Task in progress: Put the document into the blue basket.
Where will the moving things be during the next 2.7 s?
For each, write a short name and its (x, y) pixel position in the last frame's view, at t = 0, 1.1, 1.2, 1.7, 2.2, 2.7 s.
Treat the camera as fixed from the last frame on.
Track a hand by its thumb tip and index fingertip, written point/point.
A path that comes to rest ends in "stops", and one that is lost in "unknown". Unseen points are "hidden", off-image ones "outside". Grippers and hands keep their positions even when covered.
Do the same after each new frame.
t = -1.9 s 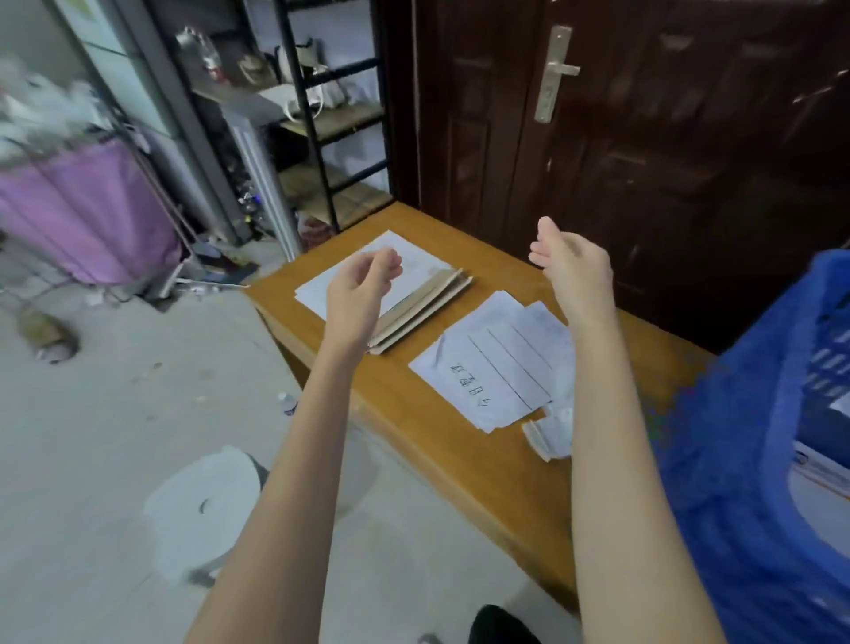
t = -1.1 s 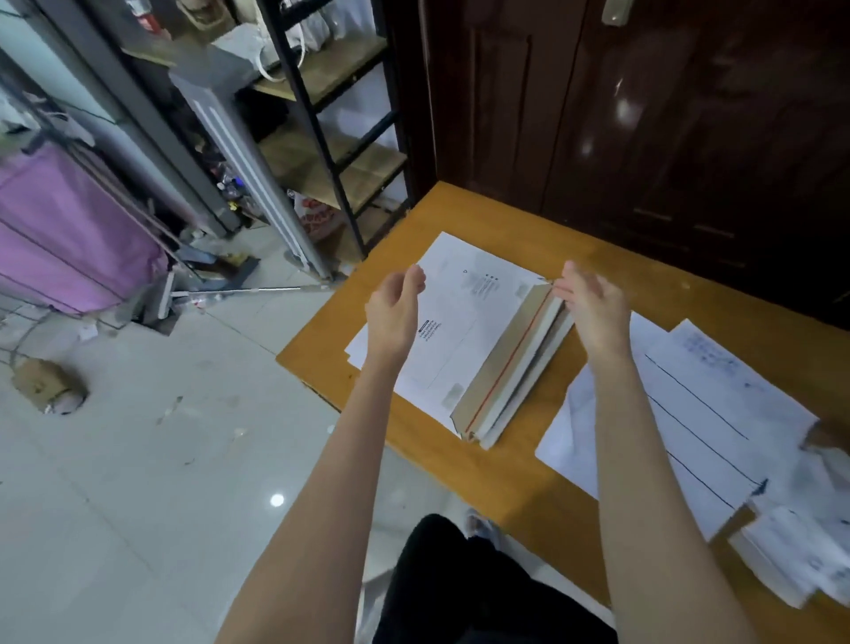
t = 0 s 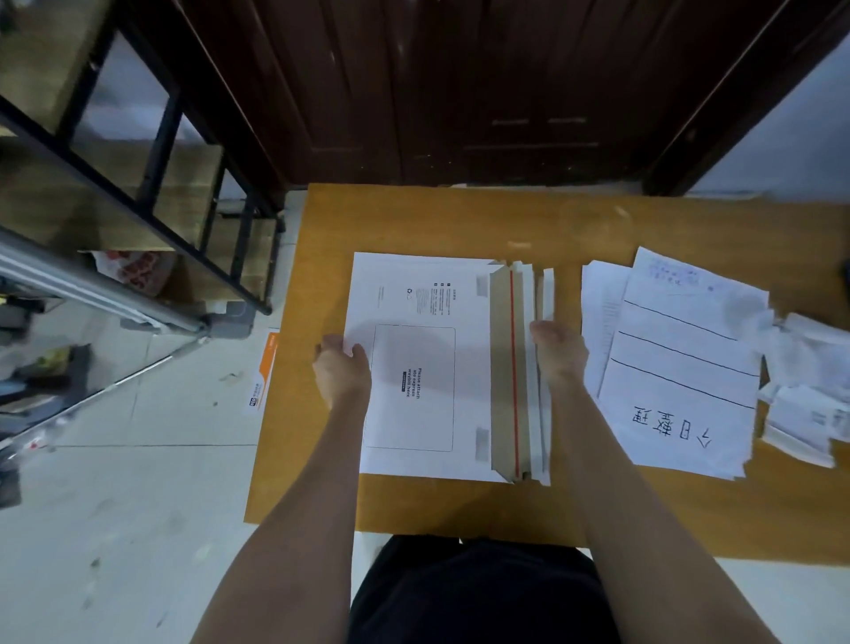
white cardboard mailer envelope: (438, 368) (447, 360) (436, 363) (443, 360) (444, 354) (454, 340)
left hand: (352, 348)/(341, 344) (499, 348)/(469, 294) (495, 340)/(480, 299) (475, 303)/(486, 271) (474, 298)/(484, 263) (486, 284)/(505, 256)
right hand: (535, 324)/(535, 345) (522, 321)/(511, 324) (508, 321)/(500, 317) (534, 318)/(560, 293) (502, 309)/(497, 314) unknown

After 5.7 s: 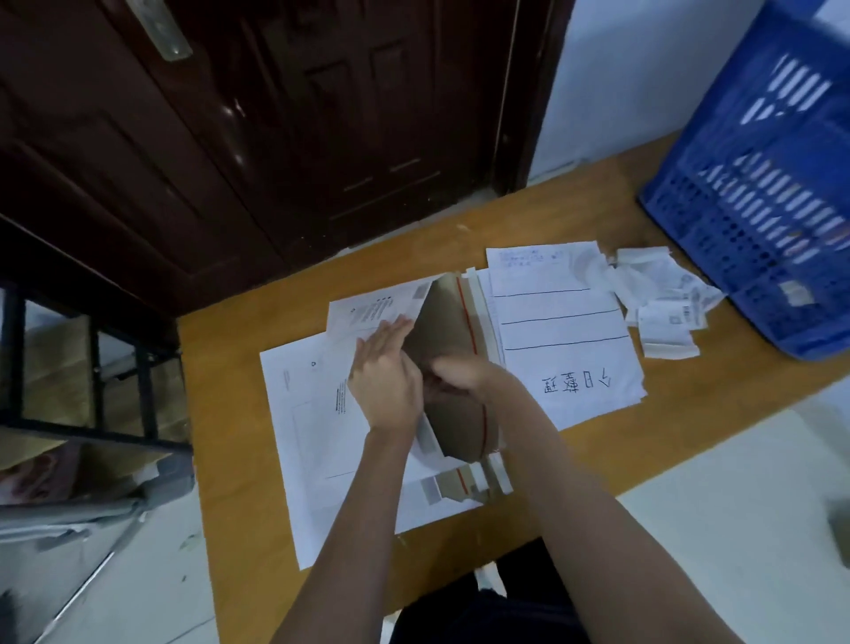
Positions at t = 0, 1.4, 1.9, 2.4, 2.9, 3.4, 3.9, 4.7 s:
white cardboard mailer envelope: (405, 378) (502, 335) (490, 338) (464, 346) (464, 346) (466, 348) (463, 358) (469, 358)
paper sheet with lines and handwritten characters: (560, 332) (580, 316) (594, 295) (606, 295) (632, 290) (632, 279) (560, 308) (527, 310)
left hand: (392, 348)/(402, 321) (492, 303)/(503, 279) (483, 306)/(491, 281) (461, 303)/(469, 281) (463, 307)/(470, 285) (465, 309)/(472, 287) (466, 306)/(471, 283) (478, 319)/(477, 283)
right hand: (416, 367)/(409, 379) (615, 330)/(617, 318) (647, 304)/(655, 291) (664, 309)/(670, 305) (696, 303)/(702, 298) (696, 293)/(695, 294) (627, 294)/(623, 290) (575, 322)/(571, 309)

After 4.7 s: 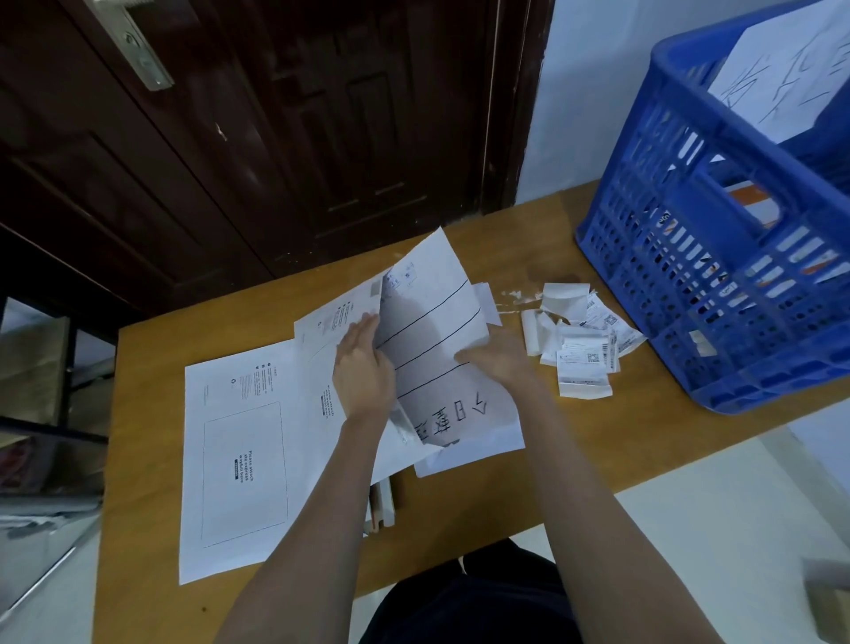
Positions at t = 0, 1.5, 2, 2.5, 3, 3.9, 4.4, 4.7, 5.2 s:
white cardboard mailer envelope: (356, 388) (387, 369) (387, 365) (388, 358) (415, 364) (436, 404) stops
paper sheet with lines and handwritten characters: (428, 343) (419, 346) (411, 344) (421, 349) (442, 312) (417, 350) (418, 354) (416, 354) hidden
left hand: (368, 350)/(372, 314) (386, 342)/(388, 305) (391, 337)/(386, 301) (392, 330)/(387, 299) (378, 315)/(331, 292) (381, 371)/(335, 349) (398, 387)/(366, 355) (398, 387)/(375, 363) (400, 382)/(371, 364)
right hand: (463, 359)/(465, 345) (421, 394)/(423, 390) (418, 397)/(419, 404) (461, 327)/(488, 313) (480, 304)/(465, 276) (441, 356)/(438, 335) (439, 373)/(439, 341) (450, 362)/(460, 342) (442, 363)/(465, 356)

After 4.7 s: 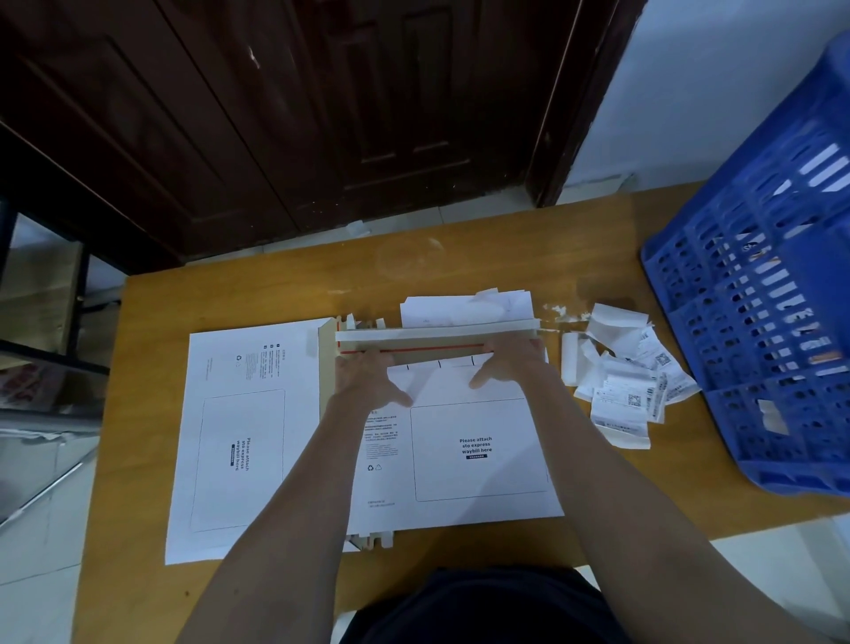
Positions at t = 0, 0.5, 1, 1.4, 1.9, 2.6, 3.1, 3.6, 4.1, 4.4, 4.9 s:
white cardboard mailer envelope: (449, 432) (450, 430) (448, 429) (451, 431) (452, 430) (454, 440) (455, 439) (461, 447) (452, 446) (453, 444) (458, 455)
left hand: (414, 399)/(392, 364) (417, 396)/(388, 369) (417, 398)/(389, 372) (413, 398)/(377, 360) (390, 383)/(350, 355) (368, 413)/(348, 373) (373, 406)/(362, 373) (365, 370)/(354, 343) (520, 405)/(527, 371) (522, 404)/(525, 368) (565, 402)/(566, 403)
right hand: (474, 381)/(489, 357) (466, 380)/(491, 375) (467, 381)/(490, 371) (469, 381)/(492, 369) (479, 367)/(486, 331) (395, 416)/(379, 383) (372, 413)/(365, 377) (439, 378)/(428, 353) (528, 409)/(539, 373) (534, 396)/(539, 374) (605, 458)/(613, 436)

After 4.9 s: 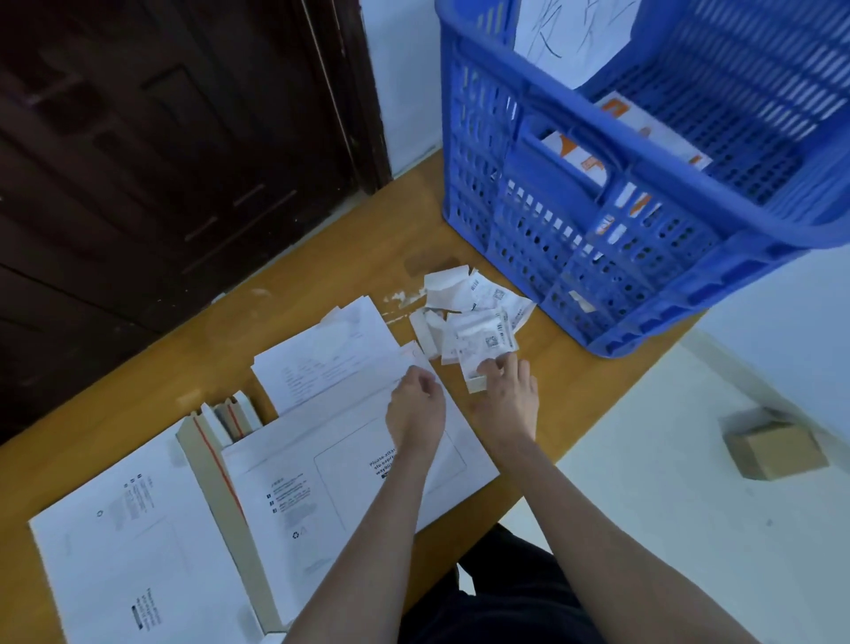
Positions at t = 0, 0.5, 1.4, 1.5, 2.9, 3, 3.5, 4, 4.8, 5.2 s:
small white barcode shipping label: (483, 345) (486, 352) (425, 351) (422, 356) (425, 387) (427, 383) (426, 384) (424, 385) (415, 393) (434, 379)
left hand: (428, 377)/(431, 377) (463, 375)/(468, 373) (410, 341)/(420, 364) (402, 346)/(417, 371) (404, 368)/(404, 377) (404, 361)/(406, 375) (412, 363)/(409, 373) (389, 372)/(389, 379) (372, 390)/(374, 400) (365, 393)/(371, 401)
right hand: (488, 404)/(485, 382) (467, 381)/(472, 380) (430, 351)/(427, 361) (428, 352)/(423, 364) (438, 352)/(442, 383) (443, 343)/(443, 377) (440, 349)/(444, 373) (447, 359)/(448, 380) (452, 364)/(450, 383) (473, 368)/(467, 377)

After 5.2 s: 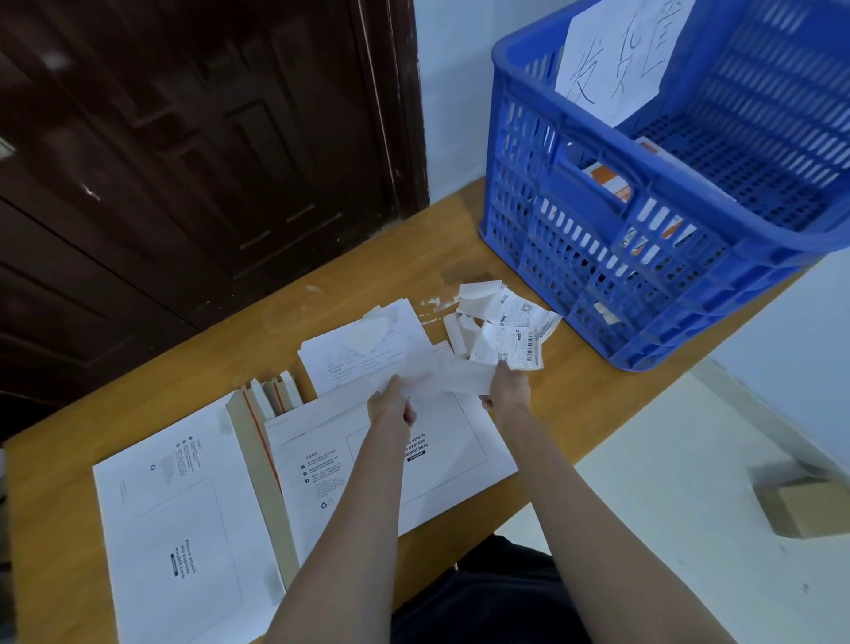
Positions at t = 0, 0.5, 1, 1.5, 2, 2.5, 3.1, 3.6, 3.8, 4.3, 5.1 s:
small white barcode shipping label: (462, 376) (505, 348) (545, 343) (546, 347) (560, 351) (510, 341) (424, 373) (402, 416) (407, 422) (406, 434) (399, 429)
white label slip with QR codes: (422, 378) (452, 356) (503, 334) (495, 343) (507, 344) (504, 360) stops
left hand: (400, 379)/(404, 388) (447, 327)/(430, 356) (492, 285)/(490, 325) (489, 330)/(466, 329) (471, 308)/(466, 314) (475, 329)/(493, 346) (404, 372)/(416, 371) (386, 409)/(390, 410) (389, 409)/(392, 421) (379, 411)/(383, 429) (382, 415)/(378, 422)
right hand: (501, 365)/(493, 376) (537, 330)/(525, 347) (568, 320)/(557, 333) (579, 319)/(562, 333) (590, 328)/(577, 338) (522, 319)/(538, 363) (432, 356)/(434, 371) (411, 418)/(412, 400) (417, 415)/(431, 403) (416, 403)/(420, 418) (403, 406)/(426, 418)

